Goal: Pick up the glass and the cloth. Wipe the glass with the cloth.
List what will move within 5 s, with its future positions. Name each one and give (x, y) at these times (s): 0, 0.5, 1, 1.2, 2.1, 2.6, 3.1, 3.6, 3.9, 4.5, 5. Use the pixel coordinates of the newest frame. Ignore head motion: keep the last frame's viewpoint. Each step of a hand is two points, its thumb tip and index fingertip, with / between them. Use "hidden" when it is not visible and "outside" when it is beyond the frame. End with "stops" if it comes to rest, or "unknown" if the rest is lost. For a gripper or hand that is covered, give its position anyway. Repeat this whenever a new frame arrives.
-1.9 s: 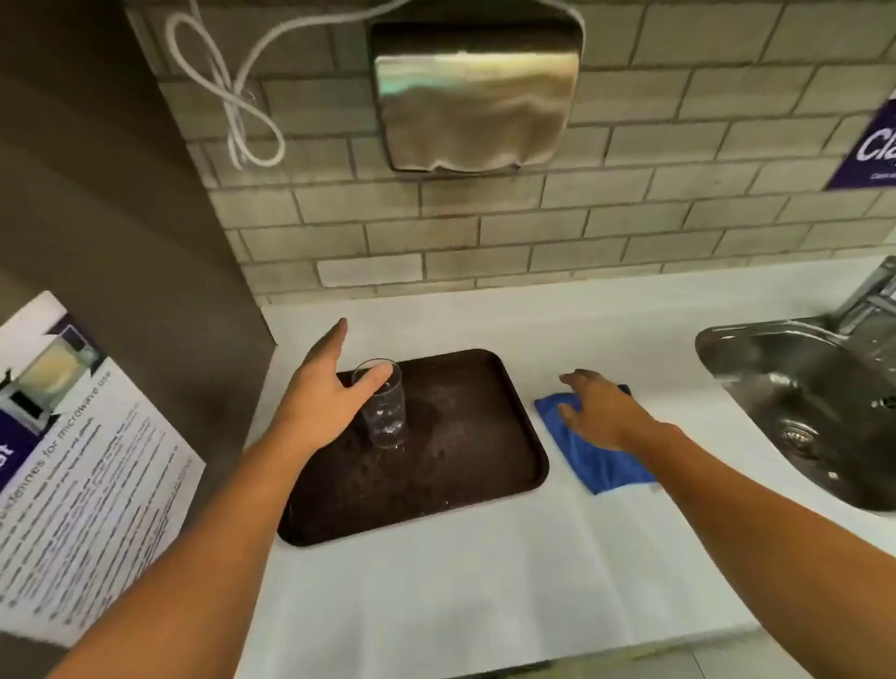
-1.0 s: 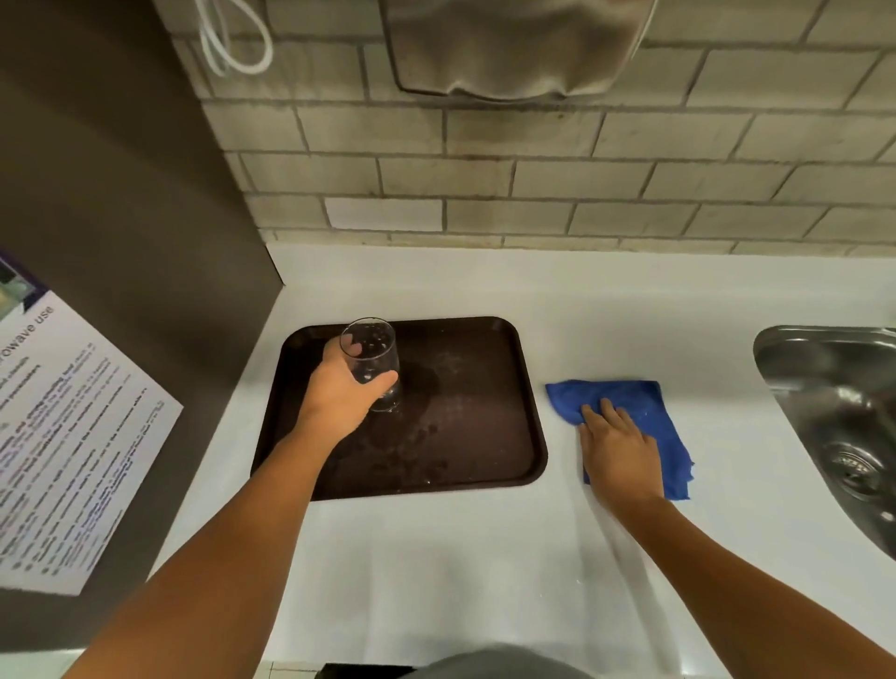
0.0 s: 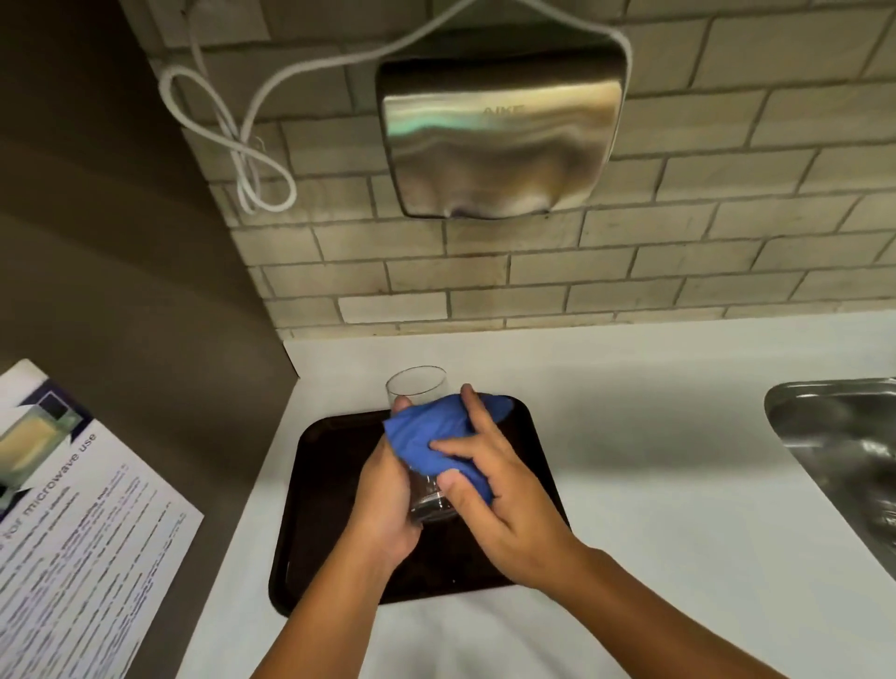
clear drinking glass: (424, 445) (427, 439) (428, 449) (431, 448) (433, 423) (425, 420) (423, 436) (438, 441) (452, 452) (428, 425) (437, 432)
blue cloth: (445, 434) (454, 413) (437, 395) (449, 401) (469, 428) (446, 443) (456, 444) (480, 453) (465, 398) (450, 403) (459, 413)
left hand: (413, 407)/(447, 411) (412, 393)/(431, 395) (432, 404)/(434, 398) (437, 400)/(438, 399) (432, 380)/(430, 383) (422, 375)/(445, 407) (450, 392)/(458, 410) (456, 392)/(442, 405) (479, 399)/(461, 408) (430, 368)/(441, 385) (419, 374)/(450, 392)
right hand: (445, 474)/(429, 440) (448, 419)/(440, 371) (459, 430)/(438, 374) (467, 423)/(448, 372) (472, 415)/(461, 374) (472, 474)/(442, 423) (495, 511)/(439, 450) (494, 444)/(463, 394) (486, 420)/(458, 371) (453, 436)/(435, 384) (478, 418)/(457, 382)

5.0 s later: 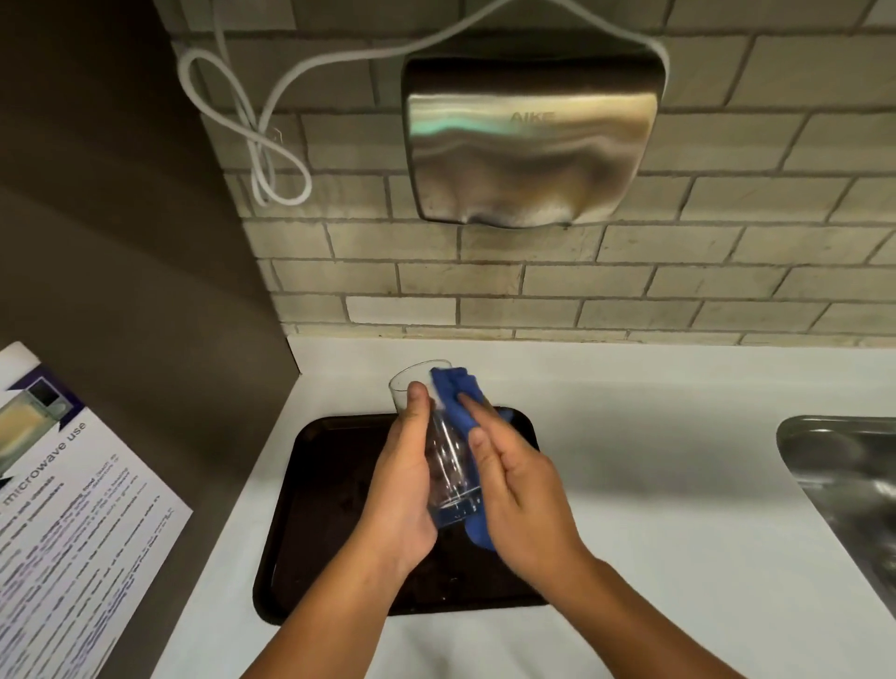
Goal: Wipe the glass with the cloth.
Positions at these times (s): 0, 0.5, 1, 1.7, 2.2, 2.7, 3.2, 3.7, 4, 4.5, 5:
clear drinking glass: (438, 445) (415, 427) (416, 452) (447, 443) (435, 448) (431, 463) (426, 441) (431, 441) (431, 443) (433, 433) (423, 432)
blue cloth: (462, 427) (472, 465) (451, 459) (486, 462) (463, 445) (454, 455) (451, 449) (460, 459) (458, 458) (462, 446) (450, 440)
left hand: (423, 384)/(454, 403) (374, 379)/(422, 402) (385, 394)/(449, 419) (438, 386)/(474, 403) (427, 392)/(442, 408) (432, 403)/(436, 421) (440, 395)/(430, 402) (444, 393)/(432, 402) (443, 394)/(434, 404) (440, 386)/(429, 397) (431, 383)/(420, 395)
right hand: (482, 434)/(462, 395) (484, 449)/(461, 410) (463, 473)/(435, 440) (484, 411)/(462, 379) (468, 412)/(456, 370) (453, 423)/(440, 384) (454, 419)/(455, 375) (459, 417)/(457, 380) (456, 420)/(453, 380) (457, 403)/(456, 365) (447, 404)/(440, 368)

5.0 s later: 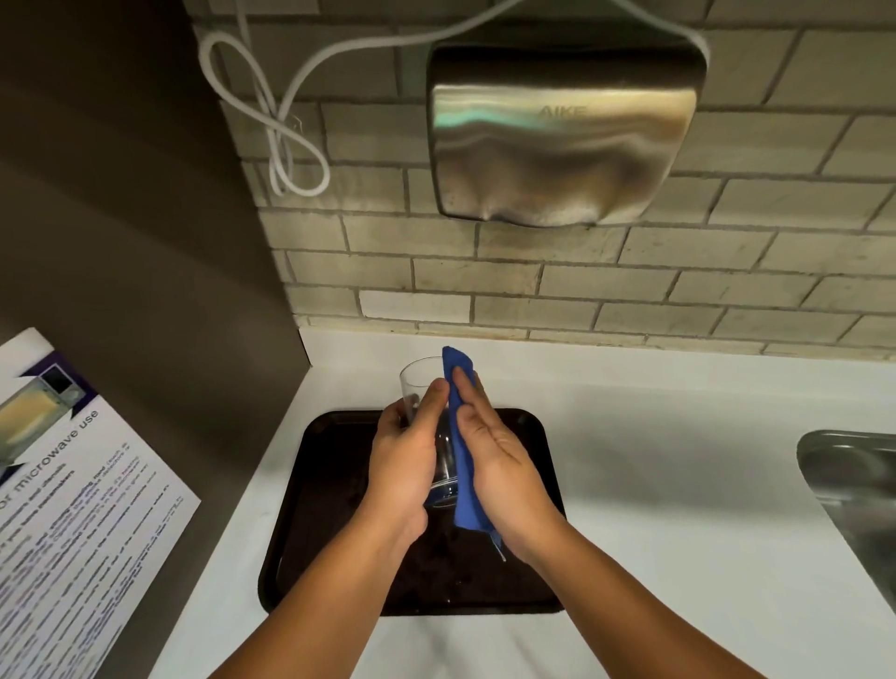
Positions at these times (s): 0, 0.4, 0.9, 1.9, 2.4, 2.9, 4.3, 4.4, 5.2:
blue cloth: (463, 442) (471, 455) (474, 477) (479, 474) (471, 461) (480, 444) (464, 472) (463, 478) (464, 464)
left hand: (445, 383)/(432, 395) (427, 383)/(446, 402) (455, 395)/(471, 412) (452, 389)/(463, 404) (434, 405)/(461, 414) (440, 400)/(460, 409) (434, 401)/(435, 417) (436, 400)/(429, 420) (419, 394)/(451, 413)
right hand: (461, 405)/(455, 368) (475, 430)/(462, 395) (469, 432)/(451, 406) (478, 425)/(469, 392) (487, 476)/(470, 409) (486, 426)/(487, 379) (466, 422)/(458, 391) (461, 422)/(449, 396) (464, 414)/(447, 398)

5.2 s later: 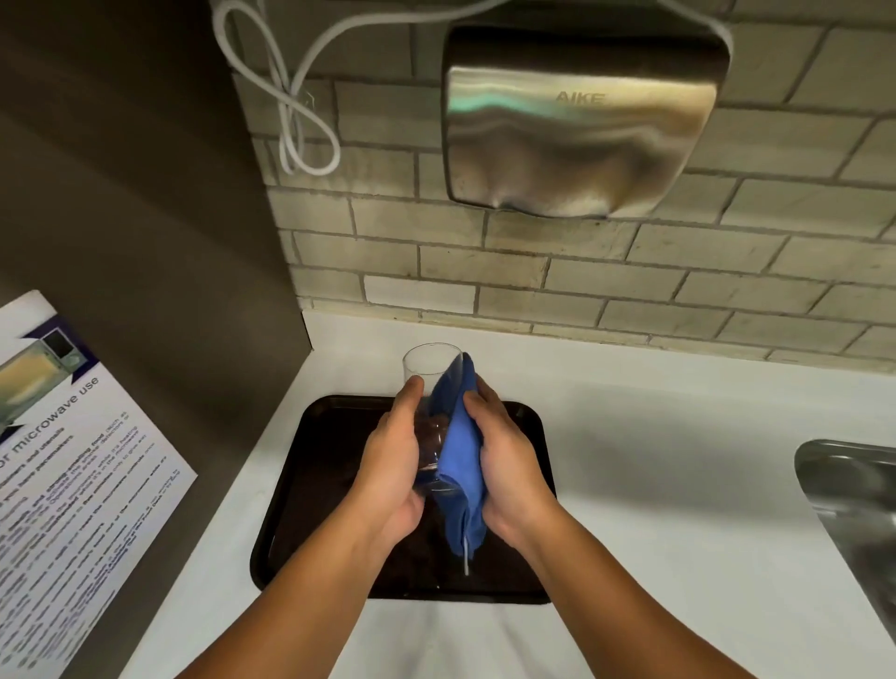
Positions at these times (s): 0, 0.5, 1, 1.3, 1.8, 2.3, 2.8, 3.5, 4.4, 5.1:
clear drinking glass: (434, 420) (435, 413) (439, 432) (429, 429) (428, 432) (435, 410) (441, 417) (443, 404) (445, 417) (423, 399)
blue cloth: (461, 452) (451, 472) (460, 433) (458, 457) (441, 440) (473, 445) (459, 440) (466, 434) (465, 447) (442, 492)
left hand: (419, 379)/(450, 401) (432, 374)/(450, 397) (429, 381)/(468, 393) (414, 387)/(462, 406) (435, 381)/(474, 395) (431, 369)/(469, 393) (442, 381)/(451, 397) (465, 377)/(428, 397) (476, 376)/(443, 397) (434, 367)/(428, 359)
right hand: (463, 402)/(447, 386) (460, 406)/(450, 383) (459, 398)/(446, 355) (464, 416)/(453, 376) (441, 437)/(436, 387) (479, 386)/(455, 362) (459, 395)/(461, 346) (468, 381)/(473, 344) (477, 390)/(458, 379) (448, 392)/(408, 410)

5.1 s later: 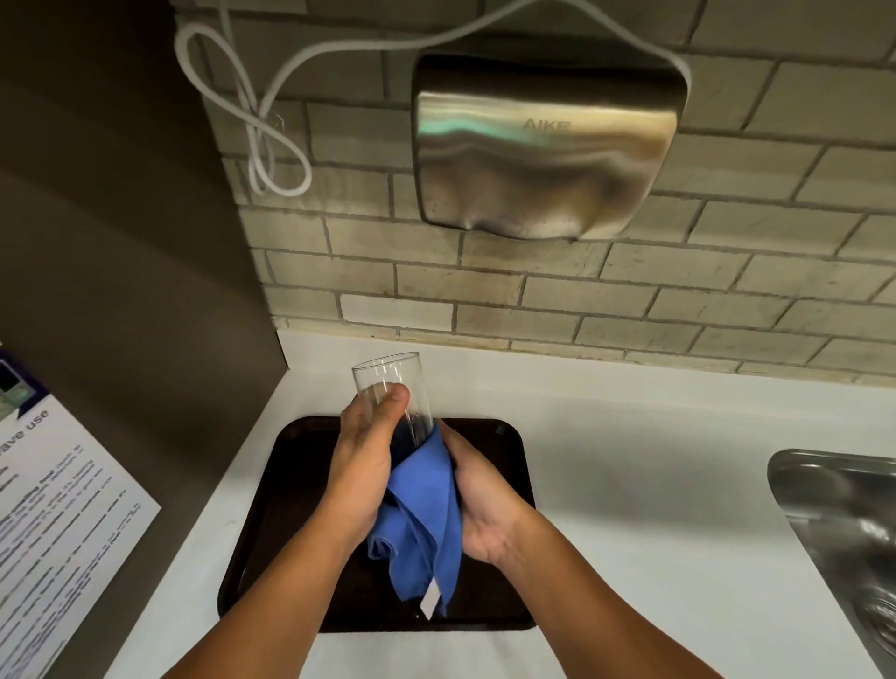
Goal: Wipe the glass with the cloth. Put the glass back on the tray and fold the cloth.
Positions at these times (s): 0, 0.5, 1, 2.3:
clear drinking glass: (398, 423) (360, 424) (386, 456) (396, 459)
blue cloth: (419, 518) (439, 518) (453, 506) (573, 565)
left hand: (408, 392)/(404, 381) (383, 409)/(362, 407) (408, 464)/(377, 431) (529, 508)/(515, 526)
right hand: (425, 415)/(384, 434) (441, 453)/(417, 469) (459, 485)/(441, 458) (637, 548)/(613, 529)

